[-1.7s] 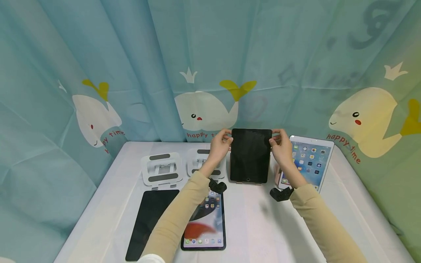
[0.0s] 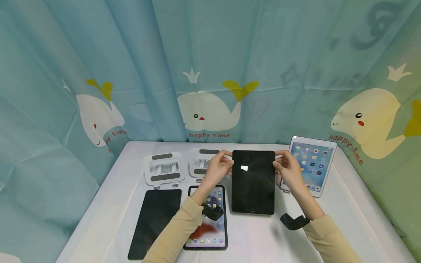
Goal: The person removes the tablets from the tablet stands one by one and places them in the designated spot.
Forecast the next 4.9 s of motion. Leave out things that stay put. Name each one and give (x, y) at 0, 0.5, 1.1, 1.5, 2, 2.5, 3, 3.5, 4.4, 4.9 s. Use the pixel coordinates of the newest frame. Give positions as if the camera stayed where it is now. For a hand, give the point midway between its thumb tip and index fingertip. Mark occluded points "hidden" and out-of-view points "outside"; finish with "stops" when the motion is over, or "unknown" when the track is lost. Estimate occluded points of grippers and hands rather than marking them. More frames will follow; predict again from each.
black tablet with dark screen: (253, 182) (254, 191) (254, 203) (256, 211) (256, 217) (256, 219) stops
left hand: (234, 159) (235, 167) (234, 177) (236, 183) (237, 189) (236, 192) (234, 192) (233, 192) (236, 193) (246, 189)
right hand: (274, 158) (275, 166) (274, 177) (276, 183) (276, 190) (274, 193) (273, 194) (273, 195) (275, 196) (282, 192)

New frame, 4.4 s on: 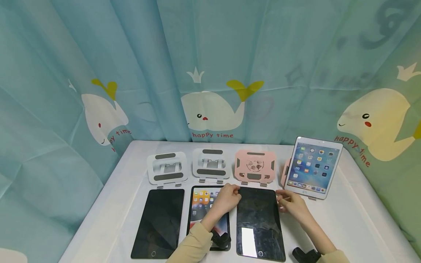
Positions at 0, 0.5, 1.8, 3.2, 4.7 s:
left hand: (239, 193) (250, 190) (278, 168) (295, 144) (300, 145)
right hand: (279, 197) (285, 193) (320, 177) (344, 151) (346, 151)

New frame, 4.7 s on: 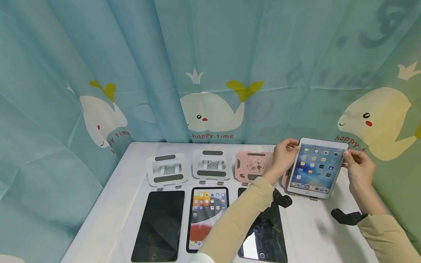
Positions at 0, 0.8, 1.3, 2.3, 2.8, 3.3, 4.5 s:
white tablet with blue home screen: (317, 168) (321, 177) (322, 188) (323, 211) (322, 223) (321, 231) hidden
left hand: (301, 145) (303, 152) (303, 162) (301, 183) (298, 193) (296, 200) unknown
right hand: (347, 151) (351, 157) (350, 168) (346, 189) (342, 199) unknown

